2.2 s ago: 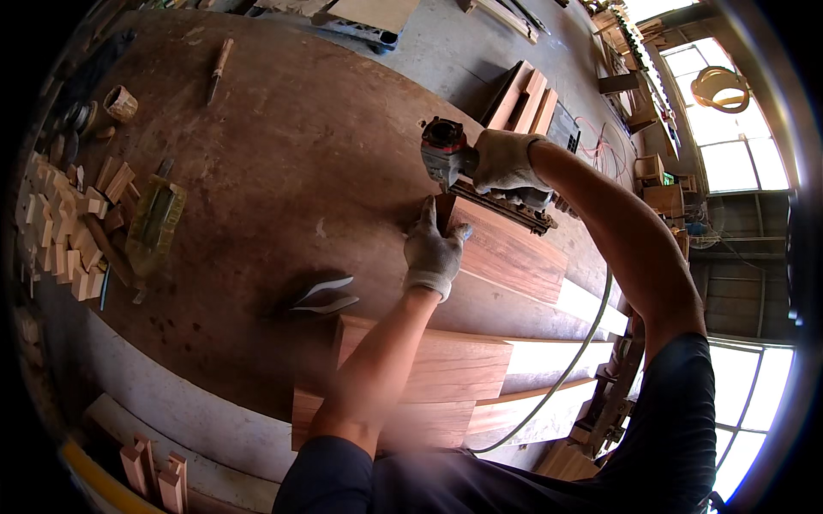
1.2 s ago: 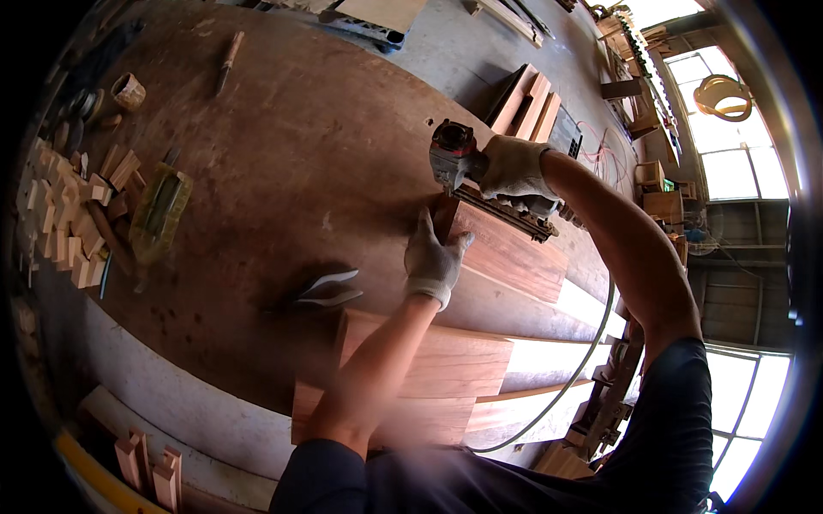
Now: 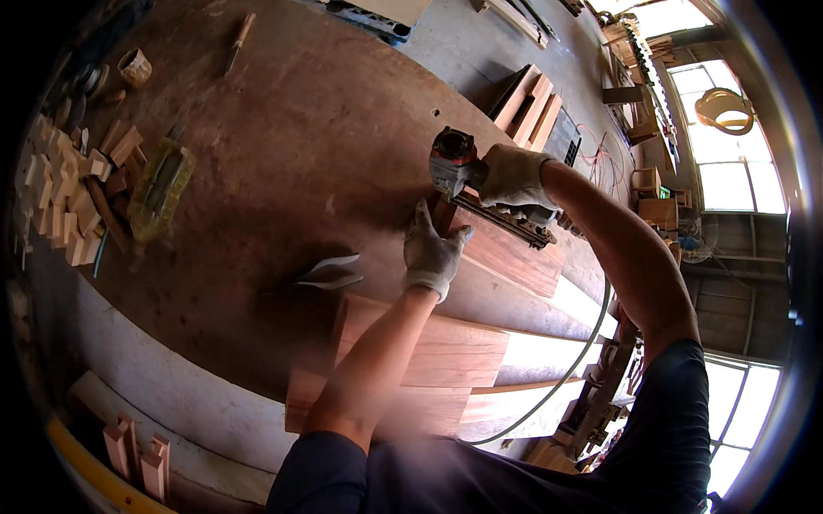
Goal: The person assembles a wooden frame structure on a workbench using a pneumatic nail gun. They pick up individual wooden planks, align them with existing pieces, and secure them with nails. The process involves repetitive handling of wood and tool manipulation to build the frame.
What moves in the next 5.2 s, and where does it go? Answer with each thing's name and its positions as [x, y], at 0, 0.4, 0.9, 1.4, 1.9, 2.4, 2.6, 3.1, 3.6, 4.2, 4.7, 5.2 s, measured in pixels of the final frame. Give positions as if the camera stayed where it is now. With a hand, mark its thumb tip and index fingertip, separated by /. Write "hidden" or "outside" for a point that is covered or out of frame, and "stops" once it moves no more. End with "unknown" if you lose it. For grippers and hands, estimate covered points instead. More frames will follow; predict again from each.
pneumatic nail gun: [477, 180] [476, 180] [483, 178] [471, 201] [472, 207] [593, 321] [587, 386] [594, 408] [588, 415] [589, 408] [590, 407] [595, 416]
left hand: [465, 231]/[421, 202] [465, 230]/[421, 200] [467, 241]/[418, 214] [466, 243]/[416, 223] [466, 241]/[417, 220] [451, 233]/[419, 205] [439, 228]/[411, 200] [407, 208]/[396, 188] [511, 287]/[538, 242] [507, 279]/[537, 263] [526, 287]/[531, 268] [492, 272]/[483, 247]
right hand: [487, 201]/[492, 202] [489, 200]/[494, 202] [490, 202]/[491, 201] [482, 220]/[483, 220] [486, 222]/[487, 219] [574, 336]/[575, 325] [554, 386]/[555, 390] [538, 409]/[535, 412] [525, 419]/[521, 420] [521, 417]/[519, 413] [517, 418]/[517, 411] [530, 418]/[529, 417]

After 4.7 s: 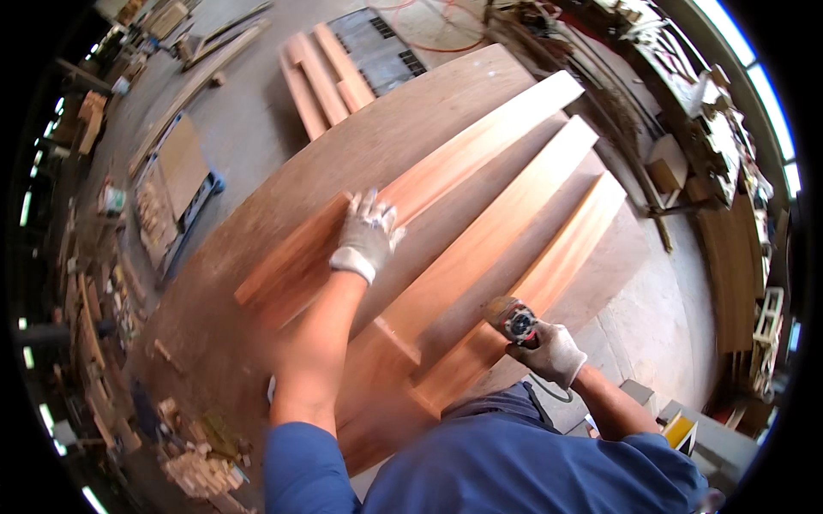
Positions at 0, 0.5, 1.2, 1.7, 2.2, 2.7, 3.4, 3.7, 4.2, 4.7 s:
pneumatic nail gun: [516, 325] [551, 320] [484, 407] [237, 482] [246, 354] [241, 357] [257, 478] [257, 478] hidden hidden
left hand: [399, 228]/[388, 206] [357, 265]/[334, 260] [396, 413]/[385, 412] [374, 503]/[361, 503] [441, 503]/[441, 501] [500, 464]/[502, 459] outside outside outside outside
right hand: [512, 352]/[519, 335] [532, 337]/[544, 326] [496, 365]/[505, 361] [243, 489]/[240, 478] [227, 351]/[232, 355] [239, 341]/[246, 341] outside outside outside outside

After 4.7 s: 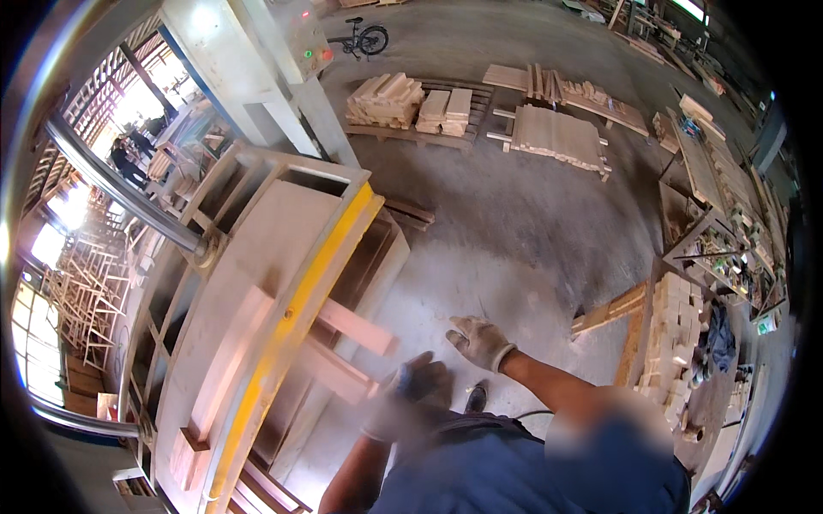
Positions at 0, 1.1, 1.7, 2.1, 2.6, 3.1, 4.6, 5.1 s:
left hand: [402, 364]/[431, 358] [381, 337]/[374, 334] unknown
right hand: [448, 336]/[450, 324] [361, 90]/[362, 97] [325, 73]/[334, 73] [321, 77]/[323, 67] [309, 82]/[319, 67] [307, 83]/[319, 67] [438, 240]/[443, 236] [452, 311]/[439, 309]

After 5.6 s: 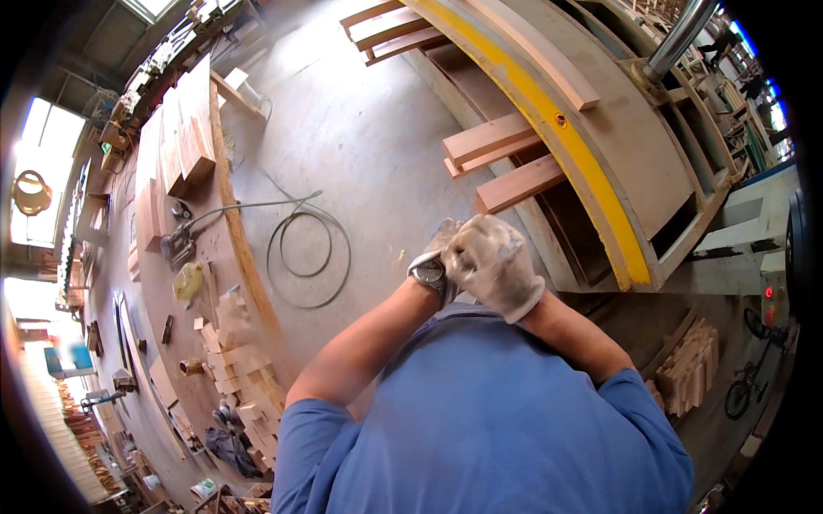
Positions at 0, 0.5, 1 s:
left hand: [476, 262]/[477, 256] [493, 270]/[499, 253] [443, 249]/[445, 239]
right hand: [448, 255]/[459, 253] [473, 256]/[486, 253] [391, 258]/[396, 251]

